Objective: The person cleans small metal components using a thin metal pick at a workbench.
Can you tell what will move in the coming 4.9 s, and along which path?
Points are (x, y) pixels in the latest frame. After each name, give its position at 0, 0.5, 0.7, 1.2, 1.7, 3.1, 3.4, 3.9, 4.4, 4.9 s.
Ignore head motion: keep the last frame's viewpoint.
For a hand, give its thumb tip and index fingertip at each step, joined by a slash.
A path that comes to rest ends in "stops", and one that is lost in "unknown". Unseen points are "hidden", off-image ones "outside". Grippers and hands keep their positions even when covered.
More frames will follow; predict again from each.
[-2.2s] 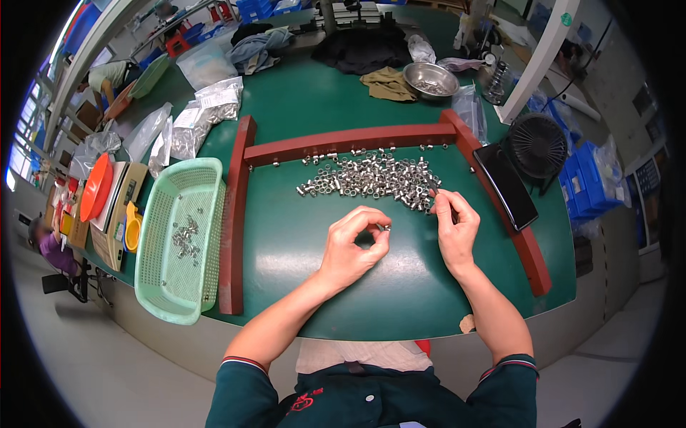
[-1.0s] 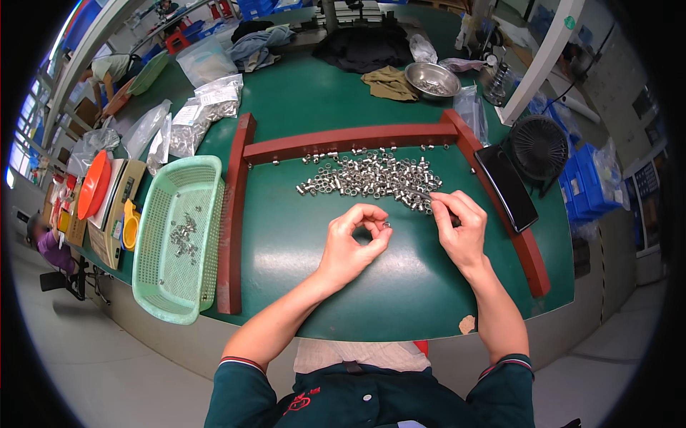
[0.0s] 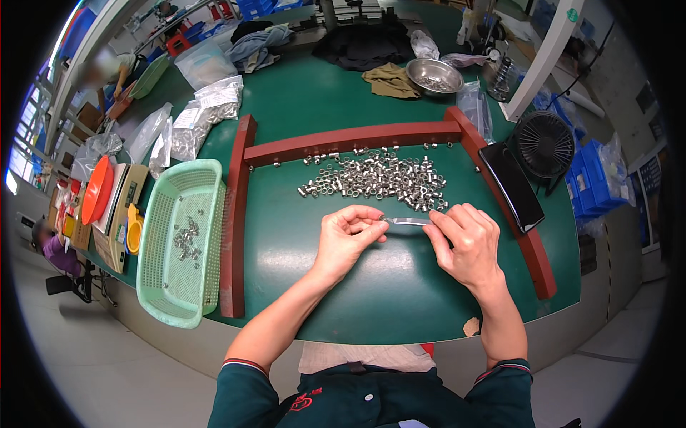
small silver metal ring: (383, 219) (377, 214) (381, 219) (381, 220) hidden (385, 224) (384, 222) (362, 218) (306, 287) (375, 240)
thin flat metal pick: (414, 221) (411, 219) (413, 221) (414, 221) (413, 223) (414, 225) (413, 224) (423, 212) (421, 188) (434, 181)
right hand: (430, 228)/(437, 219) (425, 226)/(431, 213) (428, 227)/(432, 215) (430, 226)/(434, 216) (428, 229)/(433, 217) (430, 229)/(434, 223) (428, 228)/(433, 222) (437, 213)/(438, 215) (431, 194)/(432, 194) (434, 197)/(435, 193)

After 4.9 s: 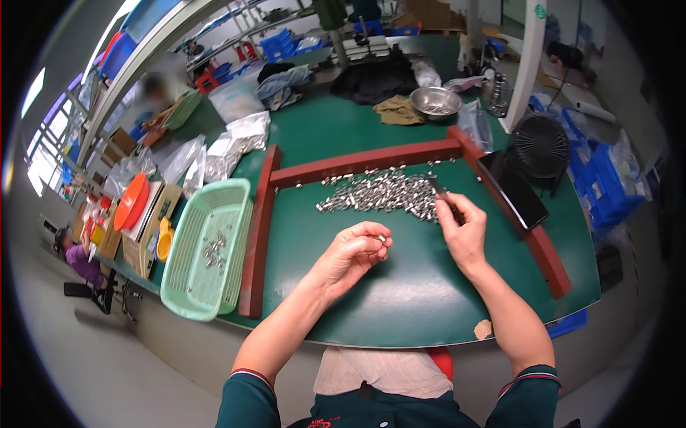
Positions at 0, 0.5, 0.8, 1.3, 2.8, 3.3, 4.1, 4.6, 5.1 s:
small silver metal ring: (383, 239) (394, 387) (361, 206) (362, 208) (353, 201) (352, 204) (351, 203) (355, 205) (367, 216)
thin flat metal pick: (437, 187) (443, 184) (441, 187) (441, 185) hidden (442, 183) (443, 184) (410, 211) (396, 221)
left hand: (378, 244)/(384, 233) (380, 391)/(399, 379) (359, 210)/(364, 199) (357, 210)/(362, 199) (342, 196)/(355, 207) (341, 195)/(356, 208) (341, 194)/(355, 209) (347, 196)/(357, 212) (358, 205)/(365, 218)

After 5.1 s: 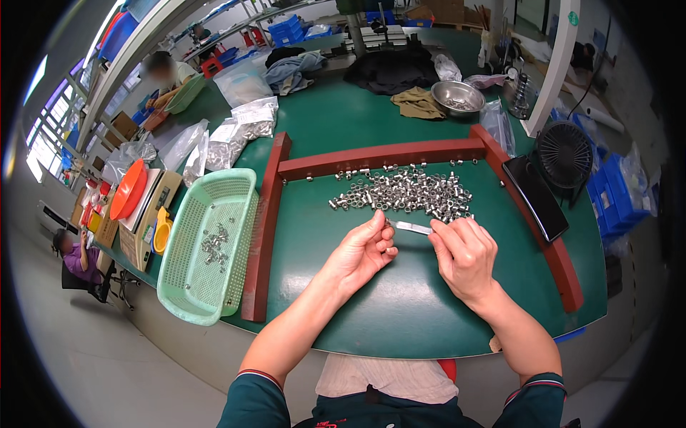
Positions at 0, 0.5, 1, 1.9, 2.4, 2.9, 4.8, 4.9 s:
thin flat metal pick: (416, 228) (415, 227) (416, 228) (426, 220) (422, 222) (416, 229) hidden (433, 215)
right hand: (432, 237)/(437, 226) (436, 236)/(441, 220) (434, 238)/(440, 225) (443, 233)/(449, 216) (440, 235)/(445, 219) (437, 238)/(441, 226) unknown

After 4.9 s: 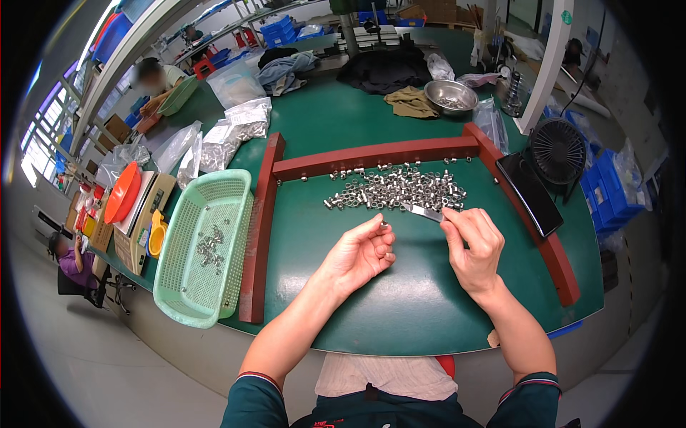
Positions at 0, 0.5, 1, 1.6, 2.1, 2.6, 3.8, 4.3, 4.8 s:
thin flat metal pick: (429, 213) (416, 229) (415, 228) (433, 216) (433, 215) hidden (432, 213) stops
right hand: (443, 223)/(448, 212) (433, 233)/(437, 227) (434, 237)/(439, 221) (447, 224)/(453, 212) (446, 222)/(453, 212) unknown

